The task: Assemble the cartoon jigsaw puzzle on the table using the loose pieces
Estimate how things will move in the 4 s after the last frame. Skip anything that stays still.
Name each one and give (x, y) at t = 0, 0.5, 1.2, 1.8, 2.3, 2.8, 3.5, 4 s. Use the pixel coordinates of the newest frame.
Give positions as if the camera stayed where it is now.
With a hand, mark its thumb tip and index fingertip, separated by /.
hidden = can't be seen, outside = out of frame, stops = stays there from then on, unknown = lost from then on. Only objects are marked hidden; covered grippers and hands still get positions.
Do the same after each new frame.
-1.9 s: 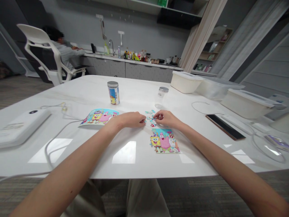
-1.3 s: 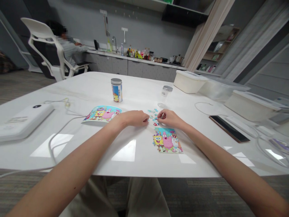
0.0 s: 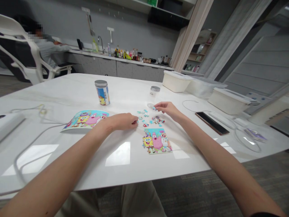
purple and blue puzzle piece: hidden hidden (157, 118) (145, 130) (144, 129) (144, 128) (142, 123) (141, 124)
left hand: (135, 124)/(132, 127) (135, 124)/(132, 127) (136, 124)/(133, 127) (137, 136)/(135, 136) (136, 144)/(143, 141) (140, 131)/(137, 131) (142, 125)/(140, 124) (142, 124)/(140, 124)
right hand: (156, 109)/(154, 108) (155, 113)/(155, 112) (158, 119)/(156, 118) (146, 130)/(144, 129) (145, 130)/(142, 127) (145, 129)/(144, 127) (143, 125)/(143, 118) (142, 124)/(145, 121)

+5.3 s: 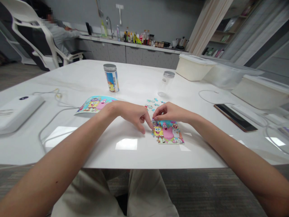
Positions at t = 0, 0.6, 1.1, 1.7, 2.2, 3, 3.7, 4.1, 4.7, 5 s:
left hand: (144, 134)/(154, 131) (144, 135)/(154, 132) (144, 135)/(154, 131) (144, 135)/(153, 132) (145, 133)/(153, 130) (146, 120)/(147, 120) (148, 122)/(148, 121) (148, 126)/(150, 122) stops
right hand: (155, 120)/(153, 121) (155, 122)/(154, 123) (155, 122)/(153, 123) (154, 121)/(152, 122) (154, 119)/(152, 121) (155, 112)/(157, 119) (157, 112)/(164, 123) (157, 114)/(163, 124) (158, 116)/(162, 126) (159, 118)/(160, 127)

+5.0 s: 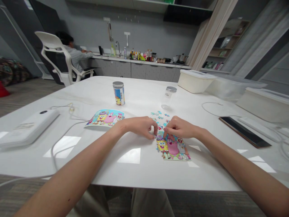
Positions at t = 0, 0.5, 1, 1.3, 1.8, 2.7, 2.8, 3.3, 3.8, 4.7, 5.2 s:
purple patterned puzzle piece: hidden hidden hidden hidden (157, 133) (156, 136) (155, 137) (152, 138) (152, 137) stops
left hand: (153, 139)/(156, 136) (154, 139)/(156, 136) (154, 138)/(157, 137) (154, 138)/(157, 137) (154, 138)/(156, 137) (152, 137)/(154, 136) (151, 136)/(152, 136) (150, 135)/(150, 135) (151, 138)/(152, 137) (148, 136)/(150, 134) (149, 135)/(149, 135)
right hand: (164, 131)/(165, 141) (164, 132)/(166, 141) (165, 134)/(169, 145) (165, 136)/(174, 146) (165, 136)/(174, 146) (166, 137)/(173, 147) (166, 137)/(173, 146) (166, 136)/(169, 147) (168, 114)/(167, 125) (178, 112)/(175, 123) (175, 114)/(174, 126)

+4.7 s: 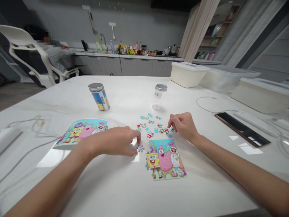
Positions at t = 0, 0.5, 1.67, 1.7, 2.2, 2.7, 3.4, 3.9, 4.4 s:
purple patterned puzzle piece: (140, 148) (141, 147) (141, 149) (141, 149) (148, 150) (148, 150) (141, 148) stops
left hand: (135, 150)/(138, 146) (137, 149)/(138, 147) (137, 152)/(138, 149) (136, 152)/(138, 149) (141, 155)/(145, 149) (145, 153)/(146, 152) (137, 144)/(139, 144) (139, 145)/(139, 145) (139, 147)/(140, 146)
right hand: (170, 116)/(168, 129) (166, 119)/(166, 133) (165, 120)/(166, 134) (165, 120)/(166, 134) (165, 120)/(166, 134) (176, 112)/(173, 125) (168, 133)/(176, 134) (175, 135)/(170, 134) (174, 135)/(172, 134)

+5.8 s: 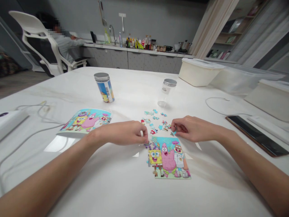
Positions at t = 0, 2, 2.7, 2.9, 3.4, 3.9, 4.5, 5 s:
left hand: (148, 141)/(145, 144) (153, 145)/(148, 146) (150, 148)/(150, 145) (153, 148)/(150, 146) (152, 149)/(150, 146) (153, 149)/(149, 147) (153, 148)/(150, 146) (154, 145)/(149, 144)
right hand: (179, 134)/(175, 133) (167, 157)/(166, 166) (167, 157)/(166, 166) (167, 157)/(166, 166) (167, 157)/(165, 166) (167, 157)/(165, 167) (166, 158)/(164, 165) (166, 157)/(160, 164)

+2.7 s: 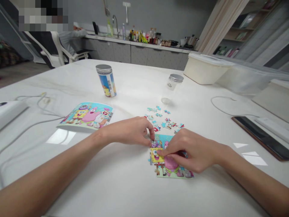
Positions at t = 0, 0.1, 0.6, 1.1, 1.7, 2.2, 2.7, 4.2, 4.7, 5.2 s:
turquoise and white puzzle piece: hidden hidden hidden hidden hidden hidden hidden (150, 123) (151, 127) (150, 135)
left hand: (152, 145)/(152, 142) (155, 146)/(152, 144) (154, 147)/(152, 144) (156, 146)/(151, 144) (156, 146)/(152, 144) (157, 142)/(152, 142) (143, 135)/(134, 138) (137, 148)/(150, 145) (138, 151)/(153, 151) (139, 152)/(149, 155)
right hand: (170, 155)/(168, 165) (170, 156)/(169, 165) (170, 156)/(167, 164) (170, 156)/(167, 165) (169, 156)/(166, 164) (169, 155)/(162, 162) (182, 119)/(178, 120) (153, 126)/(148, 125) (154, 130)/(150, 128) (155, 135)/(149, 136)

